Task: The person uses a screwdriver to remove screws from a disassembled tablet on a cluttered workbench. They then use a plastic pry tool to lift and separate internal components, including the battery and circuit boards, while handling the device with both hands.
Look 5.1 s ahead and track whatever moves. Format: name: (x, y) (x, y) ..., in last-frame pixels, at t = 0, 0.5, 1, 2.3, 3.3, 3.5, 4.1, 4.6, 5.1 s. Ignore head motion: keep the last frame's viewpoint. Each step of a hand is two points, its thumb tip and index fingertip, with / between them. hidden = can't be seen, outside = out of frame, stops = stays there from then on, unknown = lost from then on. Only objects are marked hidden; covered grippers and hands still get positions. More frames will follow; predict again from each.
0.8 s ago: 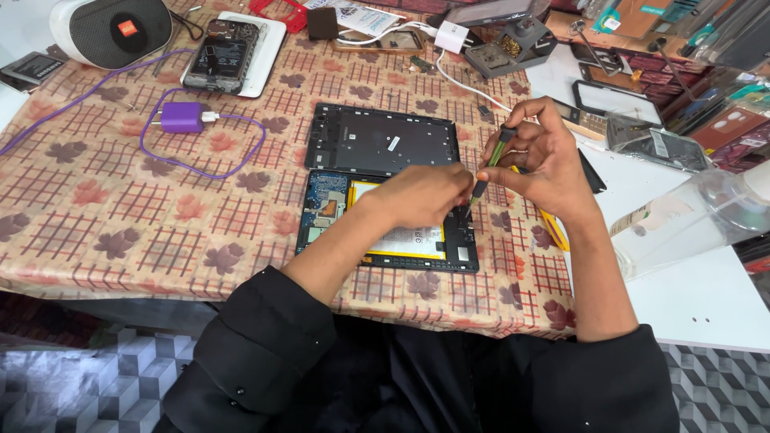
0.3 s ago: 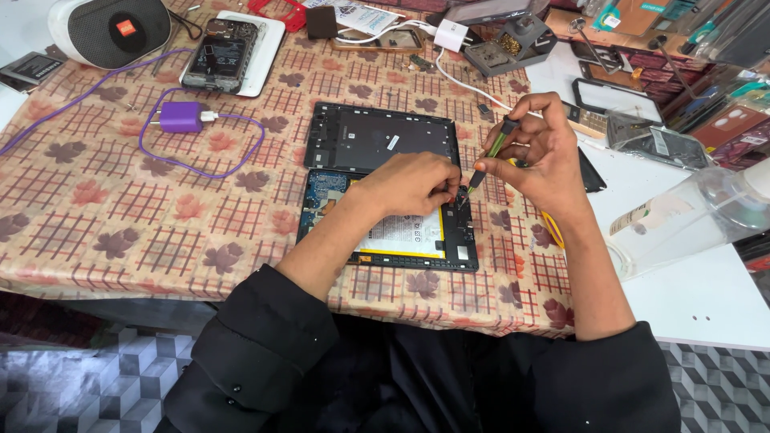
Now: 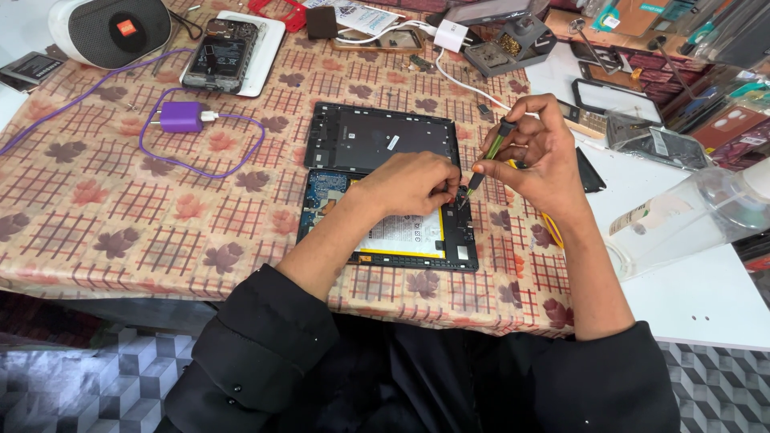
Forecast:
green and black precision screwdriver: (490, 158) (488, 158) (485, 160) (505, 168) (495, 164) (495, 165) stops
left hand: (444, 200)/(444, 196) (443, 200)/(443, 197) (446, 207)/(446, 203) (444, 182)/(441, 163) (400, 146)/(402, 139) (402, 150)/(411, 143) (453, 213)/(459, 208) (455, 209)/(456, 207) (456, 207)/(459, 202)
right hand: (478, 164)/(513, 117) (476, 164)/(512, 116) (470, 165)/(508, 122) (494, 175)/(501, 135) (481, 176)/(480, 130) (481, 177)/(480, 130) (476, 178)/(478, 124) (477, 178)/(477, 124) (480, 171)/(483, 149)

